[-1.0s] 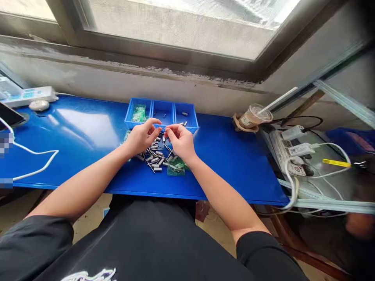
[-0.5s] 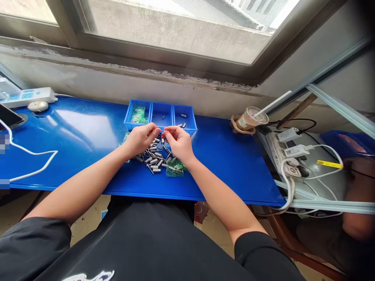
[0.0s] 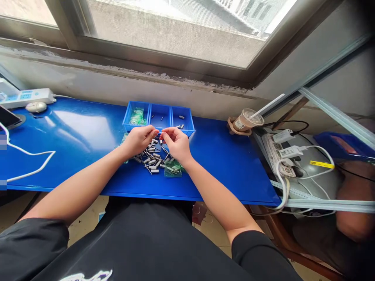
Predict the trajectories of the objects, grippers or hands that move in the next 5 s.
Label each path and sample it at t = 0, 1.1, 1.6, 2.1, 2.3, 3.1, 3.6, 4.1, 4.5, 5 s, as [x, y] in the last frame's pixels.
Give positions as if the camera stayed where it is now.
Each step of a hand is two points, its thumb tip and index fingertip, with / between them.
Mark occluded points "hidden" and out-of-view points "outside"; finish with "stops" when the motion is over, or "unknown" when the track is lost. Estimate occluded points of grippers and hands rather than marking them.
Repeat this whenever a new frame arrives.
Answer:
small metal pin: [160, 133] [167, 122] stops
small metal pin: hidden hidden hidden hidden [157, 140] [161, 132] stops
left hand: [157, 132]/[153, 137] [149, 124]/[150, 125] [150, 126]/[152, 127] [152, 129]/[154, 128] [152, 129]/[154, 129] [158, 136]/[161, 134] [158, 133]/[157, 136] [159, 135]/[159, 130] [159, 133]/[157, 134] [160, 135]/[159, 132]
right hand: [159, 132]/[161, 133] [164, 130]/[163, 128] [164, 142]/[156, 138] [160, 146]/[156, 141] [160, 145]/[155, 141] [159, 132]/[160, 131] [158, 134]/[159, 132] [160, 130]/[159, 134] stops

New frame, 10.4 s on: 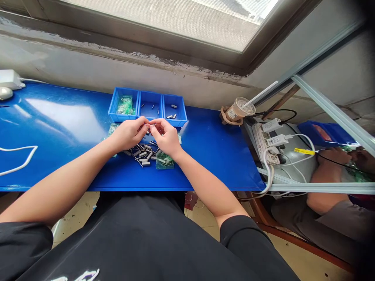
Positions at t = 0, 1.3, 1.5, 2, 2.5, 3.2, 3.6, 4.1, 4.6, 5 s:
right hand: [149, 126]/[148, 125] [147, 127]/[148, 126] [148, 127]/[148, 126] [148, 128]/[148, 126] [147, 128]/[147, 126] [147, 128]/[147, 126] [147, 128]/[148, 127] [147, 128]/[147, 127] [146, 128]/[147, 128] [150, 120]/[150, 132]

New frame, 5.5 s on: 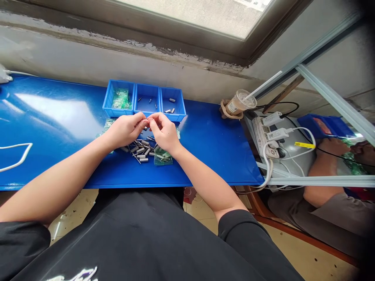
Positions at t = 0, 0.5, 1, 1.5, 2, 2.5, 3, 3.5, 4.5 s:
left hand: [147, 122]/[142, 127] [146, 121]/[141, 126] [145, 122]/[147, 119] [148, 126]/[148, 120] [147, 124]/[148, 119] [147, 123]/[148, 118] [147, 124]/[148, 119] [146, 126]/[147, 121] [146, 126]/[147, 123]
right hand: [147, 117]/[147, 122] [147, 122]/[142, 116] [146, 120]/[145, 116] [146, 114]/[155, 119] [146, 116]/[152, 116] [146, 119]/[149, 119] stops

